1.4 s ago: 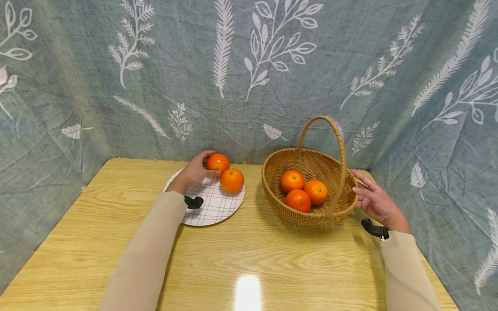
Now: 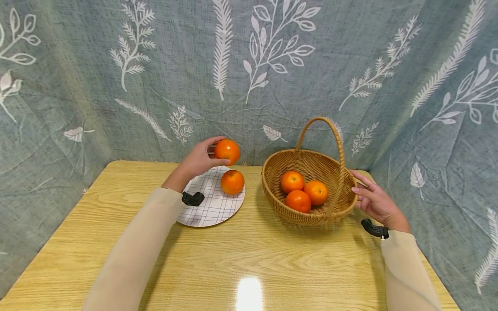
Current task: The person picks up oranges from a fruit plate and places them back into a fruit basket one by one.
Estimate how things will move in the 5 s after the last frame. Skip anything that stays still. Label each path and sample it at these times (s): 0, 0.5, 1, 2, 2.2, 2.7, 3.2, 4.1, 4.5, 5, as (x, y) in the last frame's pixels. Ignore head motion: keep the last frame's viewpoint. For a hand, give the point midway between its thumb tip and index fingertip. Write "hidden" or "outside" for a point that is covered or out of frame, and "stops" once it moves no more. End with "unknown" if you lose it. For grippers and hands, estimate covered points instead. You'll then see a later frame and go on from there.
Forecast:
glossy deep-orange fruit: (227, 152) (248, 152) (270, 154) (304, 156) (309, 157) (317, 160) (315, 167) (315, 171) (316, 179) (316, 179)
left hand: (220, 150) (240, 149) (261, 151) (294, 153) (299, 152) (307, 156) (307, 163) (303, 165) (300, 163) (288, 154)

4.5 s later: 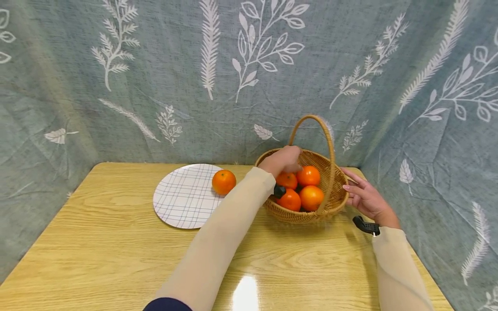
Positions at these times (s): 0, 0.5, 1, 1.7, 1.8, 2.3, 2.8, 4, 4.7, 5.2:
orange with a pale stem mark: (223, 182) (223, 182) (223, 182) (223, 182) (223, 182) (223, 182) (223, 182) (230, 169) (257, 164) (274, 171)
left hand: (292, 162) (279, 153) (263, 152) (235, 165) (232, 166) (219, 174) (216, 179) (225, 167) (251, 162) (267, 169)

